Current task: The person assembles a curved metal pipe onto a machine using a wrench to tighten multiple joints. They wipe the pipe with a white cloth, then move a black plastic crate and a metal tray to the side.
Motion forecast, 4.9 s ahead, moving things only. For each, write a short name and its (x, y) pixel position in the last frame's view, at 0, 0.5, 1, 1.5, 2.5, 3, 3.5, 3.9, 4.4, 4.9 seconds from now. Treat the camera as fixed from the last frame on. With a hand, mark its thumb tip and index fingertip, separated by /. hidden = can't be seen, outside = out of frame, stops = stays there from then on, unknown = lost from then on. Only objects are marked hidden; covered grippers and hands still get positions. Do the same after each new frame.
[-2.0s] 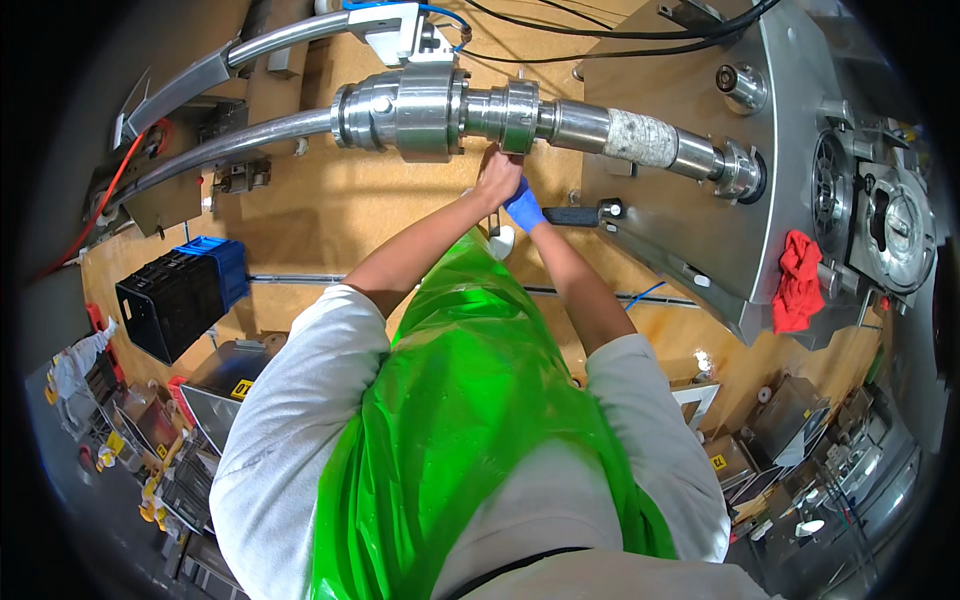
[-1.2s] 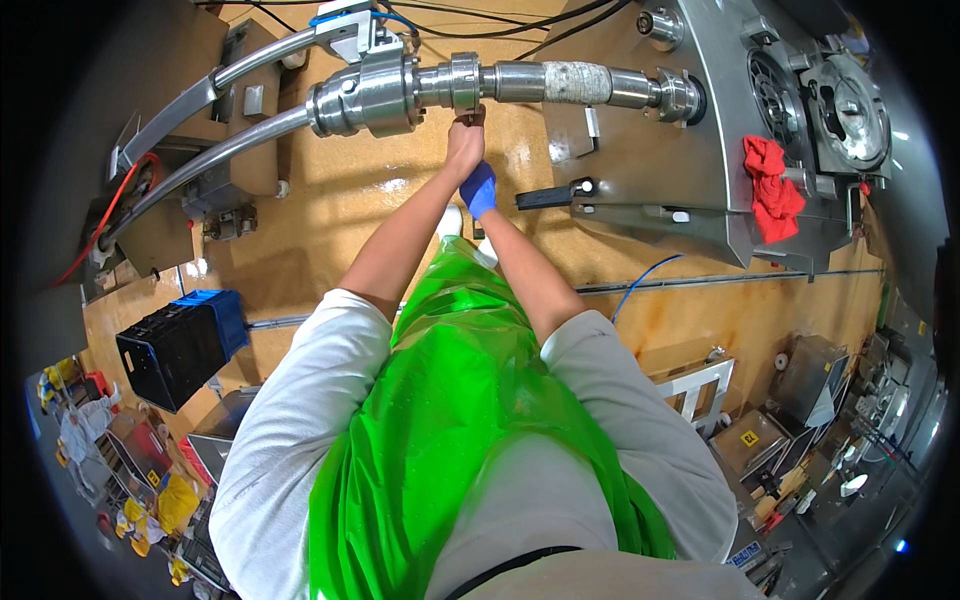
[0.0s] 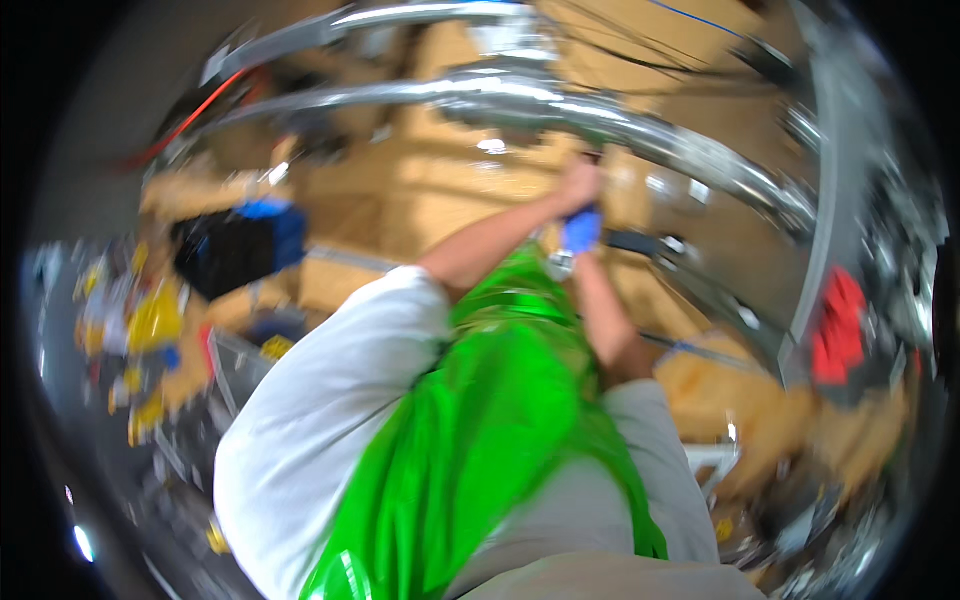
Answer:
steel hook wrench: (576, 214) (575, 185) (575, 186) (602, 265) hidden hidden hidden hidden hidden hidden
curved metal pipe with white end collar: (338, 97) (338, 97) (338, 97) (338, 97) (338, 97) (338, 97) (338, 97) (338, 97) (306, 78) (257, 164)
left hand: (595, 179)/(592, 181) (593, 165)/(597, 162) (592, 166)/(584, 181) (610, 245)/(598, 259) (536, 259)/(535, 234) (335, 279)/(336, 263) (232, 272)/(240, 264) (210, 202)/(222, 202) (190, 143)/(201, 137) (187, 206)/(201, 203)
right hand: (569, 196)/(569, 190) (555, 193)/(558, 187) (551, 211)/(550, 205) (559, 319)/(571, 318) (820, 344)/(818, 348) (798, 254)/(826, 266) (247, 178)/(245, 165) (242, 102)/(239, 82) (244, 101)/(239, 79) (214, 200)/(211, 184)

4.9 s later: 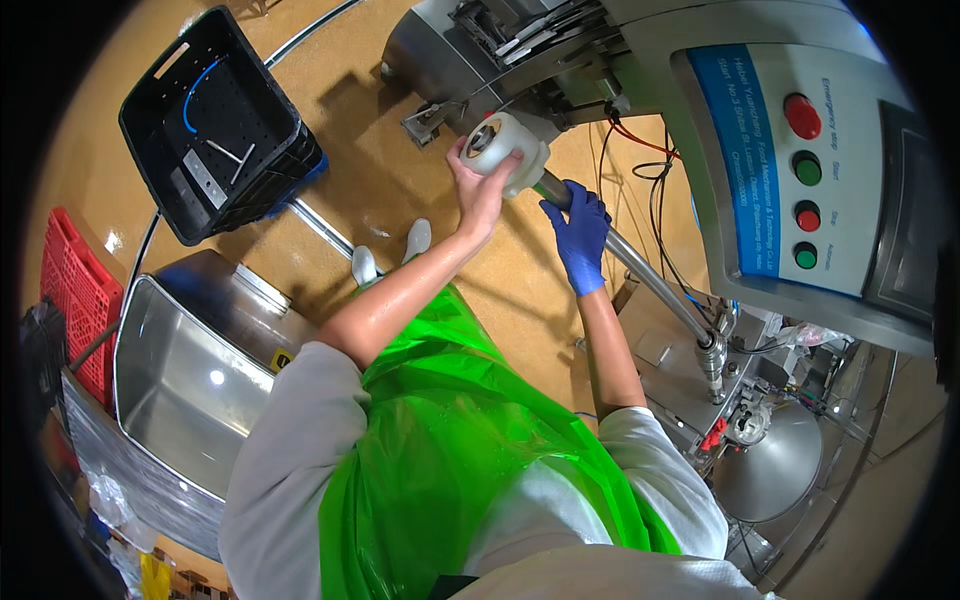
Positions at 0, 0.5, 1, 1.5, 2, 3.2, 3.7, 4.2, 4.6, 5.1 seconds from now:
steel hook wrench: hidden hidden hidden hidden (692, 441) (698, 398) (673, 379) (657, 364) (660, 364) (696, 400)
curved metal pipe with white end collar: (630, 258) (668, 223) (683, 266) stops
left hand: (517, 156)/(469, 139) (600, 62)/(546, 59) (572, 118)/(531, 108) (297, 251)/(284, 247) (562, 305)/(556, 296) (716, 365)/(739, 335) (705, 357)/(716, 327) (699, 354)/(695, 320) (700, 353)/(696, 320) (721, 401)/(719, 394)
right hand: (546, 204)/(568, 186) (605, 125)/(630, 118) (626, 117)/(638, 113) (623, 334)/(639, 330) (686, 442)/(679, 449) (680, 427)/(682, 428) (655, 405)/(655, 407) (639, 386)/(636, 386) (641, 386)/(640, 386) (661, 417)/(660, 414)

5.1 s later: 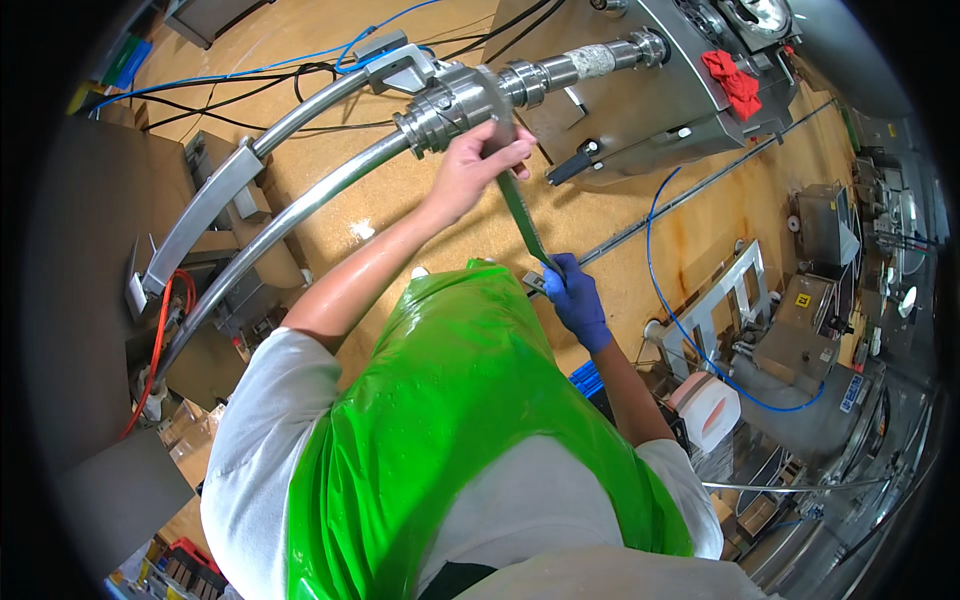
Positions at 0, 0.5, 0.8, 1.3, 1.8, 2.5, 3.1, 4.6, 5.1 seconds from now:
steel hook wrench: (518, 207) (577, 183) (545, 184) (567, 153) (549, 161) (525, 163) (501, 147) (716, 40) (735, 47)
left hand: (531, 151)/(529, 134) (583, 145)/(579, 149) (534, 149)/(534, 147) (558, 122)/(551, 125) (545, 130)/(523, 126) (528, 67)/(523, 81) (542, 60)/(507, 83) (681, 65)/(666, 52) (665, 82)/(636, 35)
right hand: (546, 271)/(549, 260) (575, 217)/(576, 213) (552, 220)/(560, 227) (579, 191)/(581, 204) (551, 193)/(554, 202) (525, 181)/(528, 195) (489, 142)/(488, 145) (794, 31)/(777, 13) (784, 43)/(773, 19)

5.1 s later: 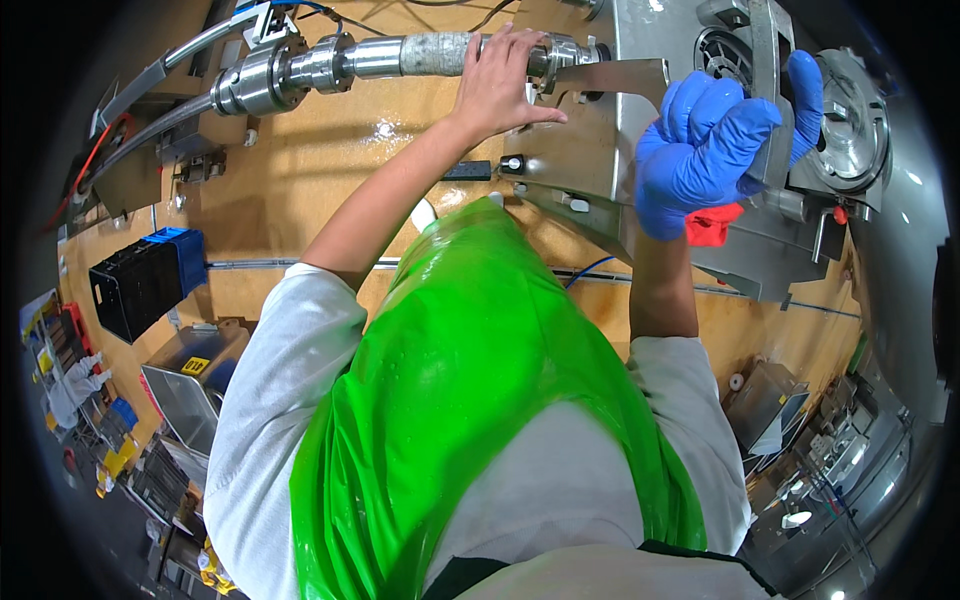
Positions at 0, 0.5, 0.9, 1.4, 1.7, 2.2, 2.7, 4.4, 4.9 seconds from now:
steel hook wrench: (630, 78) (611, 99) (636, 28) outside (692, 77) (775, 270) (554, 143) (186, 402) (155, 392)
left hand: (565, 121)/(543, 35) (561, 113)/(544, 46) (569, 108)/(545, 43) (567, 102)/(546, 34) (556, 92)/(562, 33) (597, 142)/(609, 53) (488, 184)/(479, 177) (180, 396)/(187, 390) (150, 381)/(154, 377)
right hand: (771, 109)/(793, 63) (684, 157)/(730, 114) outside unknown

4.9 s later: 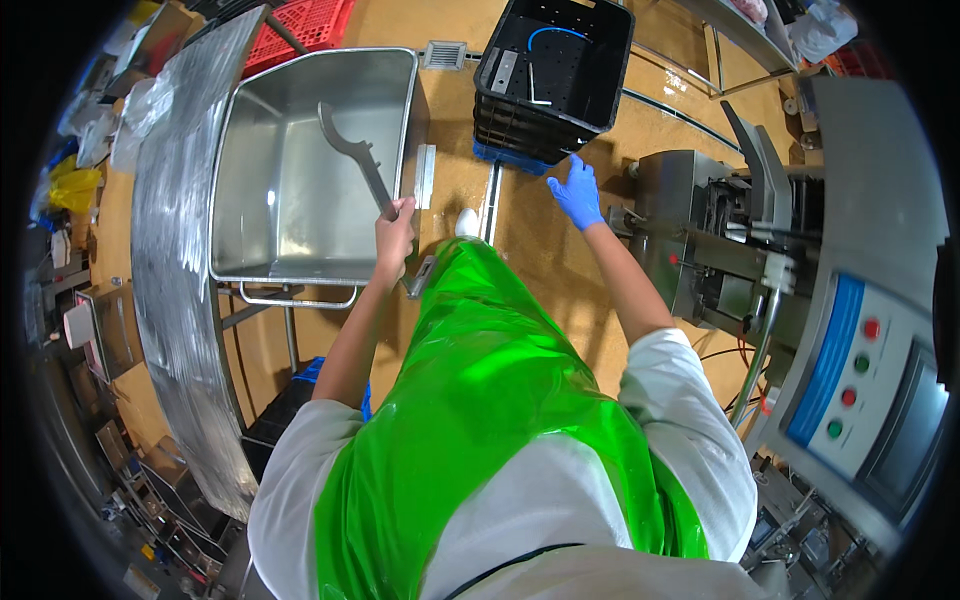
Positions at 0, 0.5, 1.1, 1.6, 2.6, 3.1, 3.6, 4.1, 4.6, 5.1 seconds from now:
steel hook wrench: (381, 195) (461, 55) (481, 50) (488, 46) outside outside outside outside stops
stack of black plastic crates on a blue crate: (552, 75) (556, 84) (565, 76) (565, 72) (553, 33) outside (531, 7) (528, 11) stops
metal T-handle tool: (534, 90) (534, 90) (527, 78) (506, 78) (571, 11) (651, 103) (673, 219) (673, 234) (683, 229) (685, 205)
flat metal bar: (504, 72) (504, 72) (504, 72) (507, 64) outside (657, 74) (681, 197) (690, 214) (695, 205) (707, 189)
left hand: (411, 202)/(414, 207) (486, 67)/(448, 70) (496, 55)/(472, 56) (502, 49)/(481, 49) (518, 4)/(490, 1) outside outside outside stops
right hand: (550, 181)/(572, 156) (543, 129)/(549, 107) (523, 79)/(531, 76) (497, 77)/(518, 74) outside/(561, 9) (661, 79)/(651, 84) (691, 211)/(686, 205) (688, 237)/(685, 230) (696, 222)/(696, 220) (700, 204)/(698, 200)

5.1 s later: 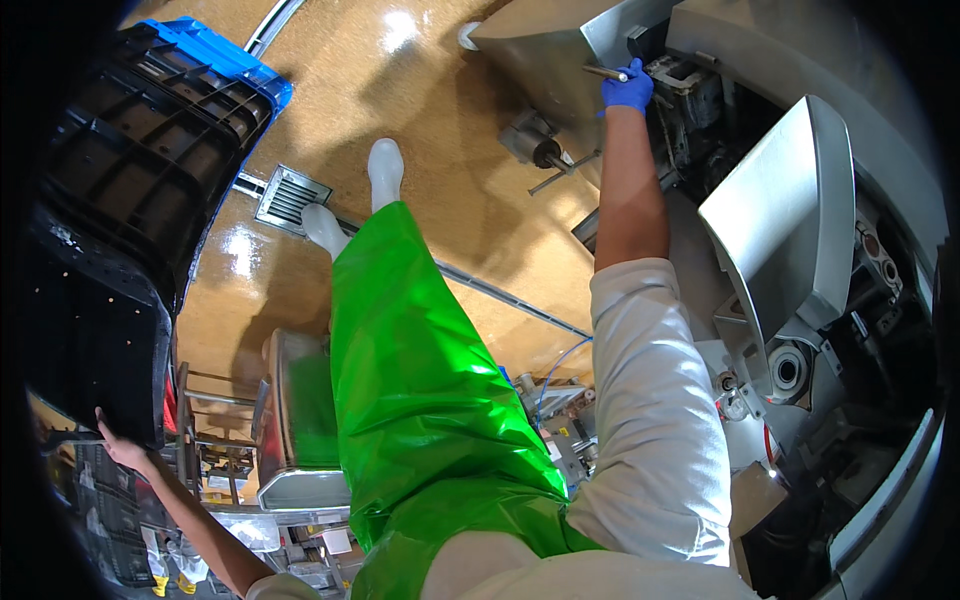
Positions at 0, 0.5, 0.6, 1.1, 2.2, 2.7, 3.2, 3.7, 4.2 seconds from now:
steel hook wrench: (90, 438) (90, 437) (92, 441) (89, 436) (92, 438) (83, 425) (82, 473) (347, 407) (523, 217)
stack of black plastic crates on a blue crate: (127, 225) (132, 225) (132, 229) (132, 227) (132, 232) (103, 232) stops
metal T-handle tool: (609, 73) (618, 95) (619, 94) (621, 82) (639, 80) (636, 89) hidden hidden hidden
left hand: (110, 429)/(97, 406) (108, 427)/(97, 405) (108, 430)/(98, 409) (104, 426)/(96, 404) (106, 427)/(94, 405) (93, 416)/(87, 409) (90, 464)/(94, 454) (334, 436)/(305, 409) (511, 299)/(486, 228)
right hand: (638, 66)/(633, 72) (648, 106)/(639, 96) (643, 99)/(636, 92) (647, 102)/(636, 97) (635, 74)/(632, 85) (634, 79)/(636, 85) (622, 91)/(629, 94) (371, 468)/(336, 422) (508, 242)/(500, 233)

